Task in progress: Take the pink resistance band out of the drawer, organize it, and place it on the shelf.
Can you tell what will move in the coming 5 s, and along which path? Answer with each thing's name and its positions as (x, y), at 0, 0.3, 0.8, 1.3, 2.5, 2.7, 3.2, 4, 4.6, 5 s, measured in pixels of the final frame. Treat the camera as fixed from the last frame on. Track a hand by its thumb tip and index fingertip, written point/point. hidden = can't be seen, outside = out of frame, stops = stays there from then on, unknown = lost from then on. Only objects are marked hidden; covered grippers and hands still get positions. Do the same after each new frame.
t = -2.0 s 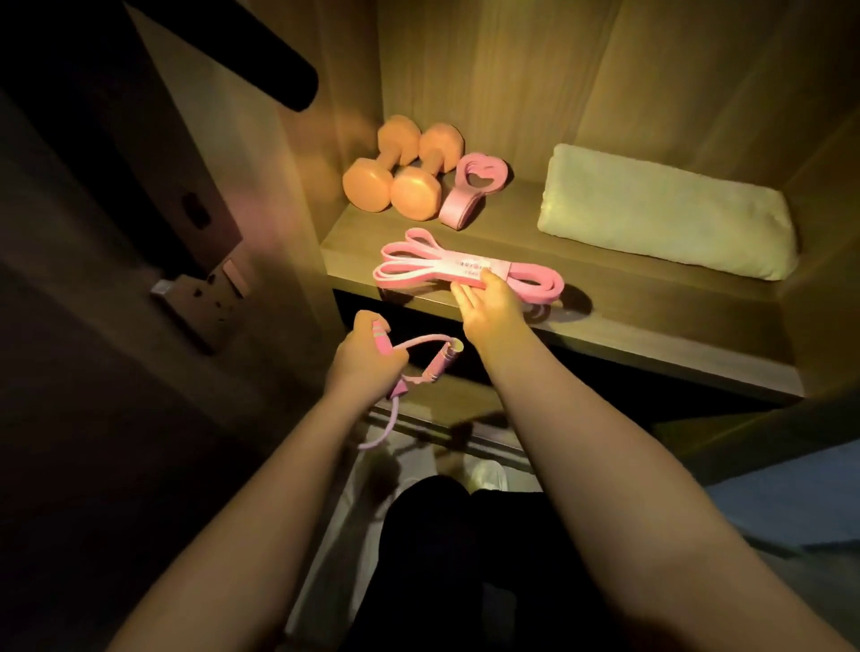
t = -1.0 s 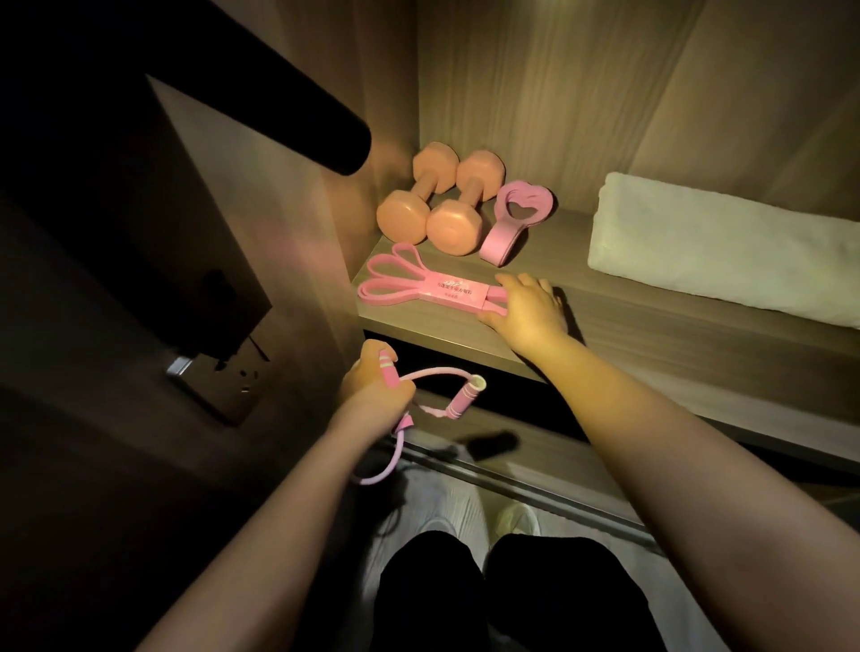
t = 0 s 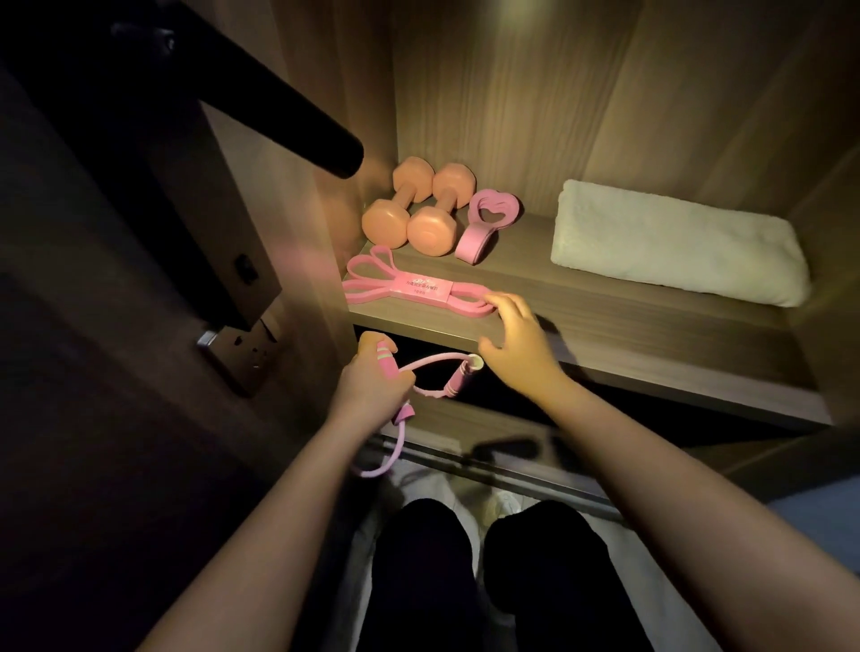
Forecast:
pink figure-eight resistance band with handles: (411, 393) (457, 410) (507, 421) (535, 444) (500, 448) (508, 455) (514, 410) (479, 328) (414, 279) (409, 277)
left hand: (398, 375)/(392, 352) (455, 404)/(447, 373) (387, 445)/(380, 418) (375, 429)/(360, 440) (520, 460)/(520, 450) (520, 460)/(515, 456) (461, 483)/(466, 443) (437, 328)/(433, 321) (374, 237)/(371, 219) (372, 254)/(374, 215)
right hand: (481, 340)/(483, 296) (513, 422)/(521, 394) (647, 451)/(646, 460) (730, 486)/(728, 502) (526, 462)/(529, 461) (519, 476)/(525, 459) (574, 437)/(549, 416) (537, 327)/(530, 329) (441, 258)/(450, 259) (446, 282)/(453, 261)

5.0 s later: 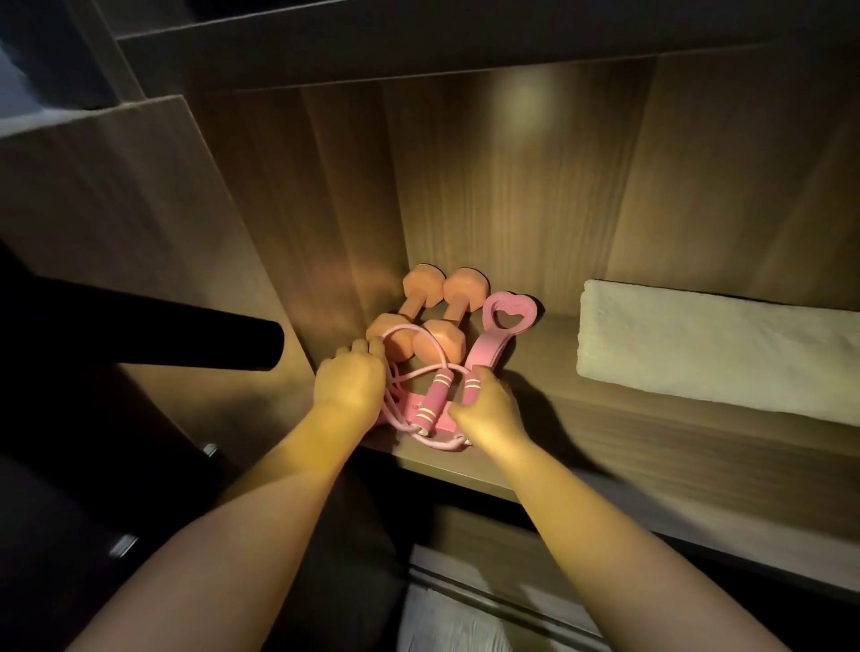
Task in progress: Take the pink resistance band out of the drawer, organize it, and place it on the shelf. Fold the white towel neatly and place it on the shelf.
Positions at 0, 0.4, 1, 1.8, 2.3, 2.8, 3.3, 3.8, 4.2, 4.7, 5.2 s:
left hand: (368, 379)/(372, 336) (438, 412)/(435, 377) (419, 417)/(432, 366) (444, 415)/(431, 366) (532, 502)/(520, 443) (687, 464)/(646, 402) outside unknown
right hand: (452, 406)/(460, 380) (473, 417)/(482, 383) (462, 413)/(470, 386) (483, 427)/(492, 389) (585, 519)/(590, 463) (812, 445)/(797, 370) unknown

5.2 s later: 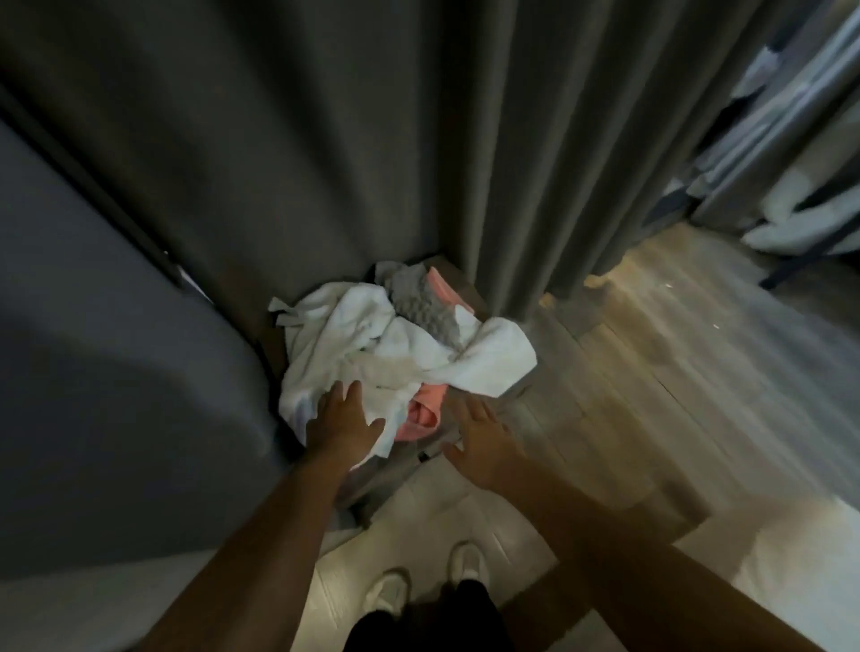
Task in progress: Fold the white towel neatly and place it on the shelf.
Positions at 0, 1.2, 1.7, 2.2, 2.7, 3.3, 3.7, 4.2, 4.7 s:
white towel: (378, 355) (349, 318) (334, 262) outside hidden hidden hidden hidden hidden
left hand: (384, 413)/(356, 377) (278, 247)/(259, 224) (165, 48)/outside unknown
right hand: (439, 440)/(449, 390) (368, 259)/(367, 240) (344, 98)/(346, 71) unknown

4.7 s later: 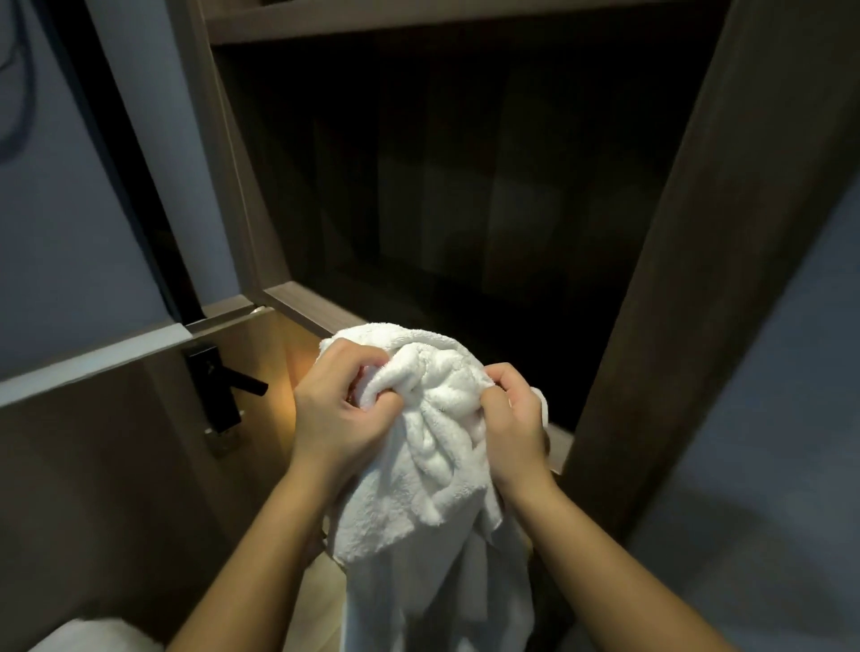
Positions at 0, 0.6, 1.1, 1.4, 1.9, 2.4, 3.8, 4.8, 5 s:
white towel: (427, 470) (319, 442) (175, 622) (161, 646) outside outside outside outside outside
left hand: (387, 382)/(391, 370) (308, 394)/(314, 388) (173, 545)/(175, 538) (165, 576)/(176, 565) outside outside/(290, 649) (248, 650)/(259, 641) (274, 604)/(268, 605) (258, 542)/(252, 543)
right hand: (480, 391)/(466, 396) (373, 423)/(365, 419) (238, 584)/(229, 581) (232, 606)/(219, 601) outside outside outside/(271, 651) (268, 629)/(275, 626) outside

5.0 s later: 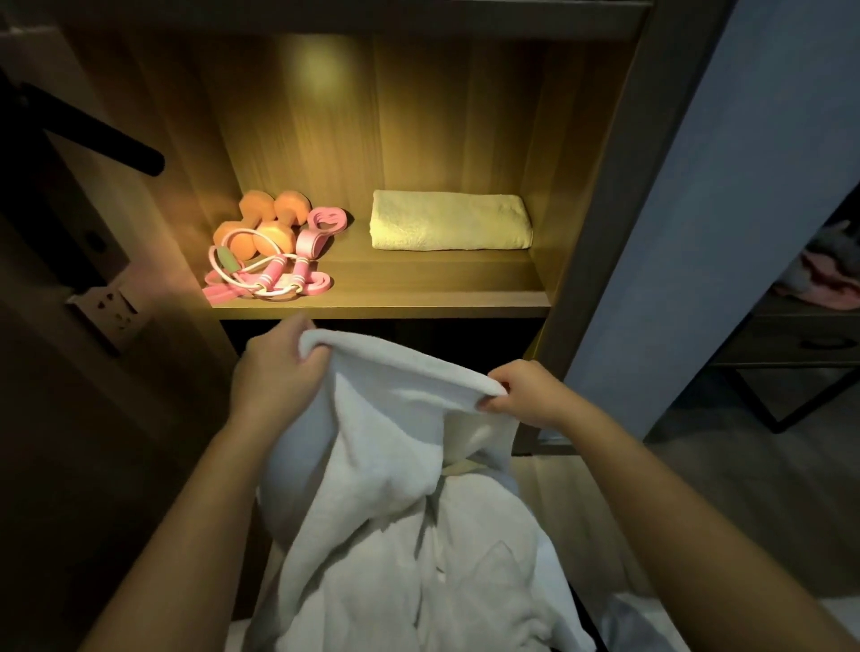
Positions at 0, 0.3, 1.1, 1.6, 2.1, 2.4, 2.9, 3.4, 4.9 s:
white towel: (410, 495) (421, 516) (410, 491) (410, 501) (388, 511) (387, 505) (407, 507) (405, 502) (409, 522)
left hand: (322, 339)/(318, 341) (423, 409)/(425, 383) (358, 344)/(377, 349) (389, 355)/(396, 348) (306, 307)/(320, 304) (274, 345)/(285, 334) (375, 365)/(389, 362) (373, 377)/(376, 333) (410, 403)/(427, 401)
right hand: (473, 405)/(476, 404) (436, 362)/(430, 365) (467, 343)/(456, 342) (408, 341)/(403, 354) (363, 426)/(371, 426) (408, 404)/(412, 407) (397, 385)/(404, 386) (406, 377)/(404, 389) (408, 416)/(408, 407)

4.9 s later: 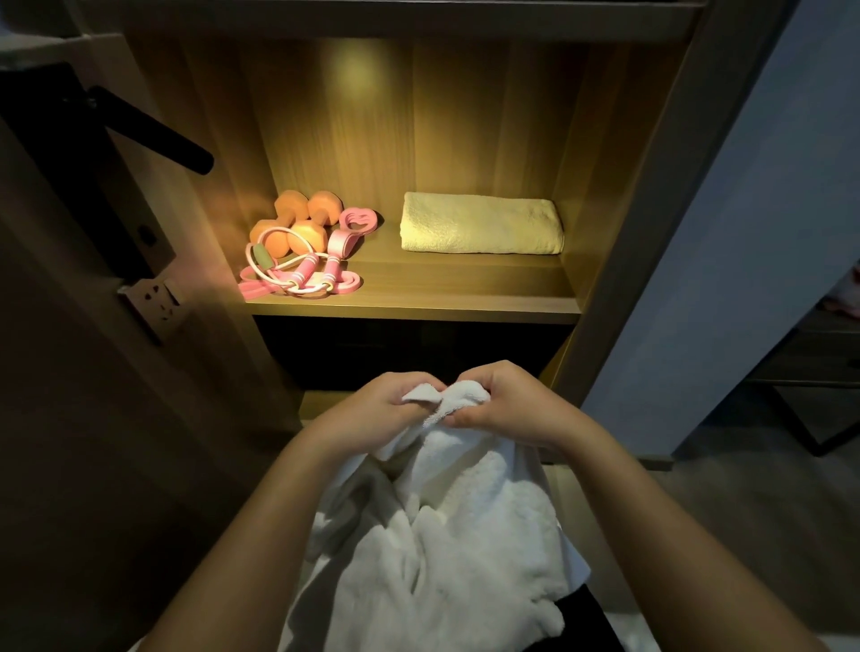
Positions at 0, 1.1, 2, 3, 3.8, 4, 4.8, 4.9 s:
white towel: (437, 524) (427, 520) (426, 487) (407, 479) (400, 462) (397, 453) (410, 400) (416, 404)
left hand: (440, 405)/(458, 403) (440, 371)/(456, 343) (459, 366)/(478, 333) (382, 358)/(388, 298) (365, 315)/(372, 313) (348, 293)/(353, 296) (404, 183)/(405, 236) (413, 200)/(413, 251)
right hand: (438, 418)/(439, 409) (460, 387)/(468, 393) (478, 386)/(477, 383) (503, 367)/(502, 383) (554, 384)/(533, 392) (575, 347)/(553, 350) (505, 241)/(483, 240) (498, 259)/(481, 251)

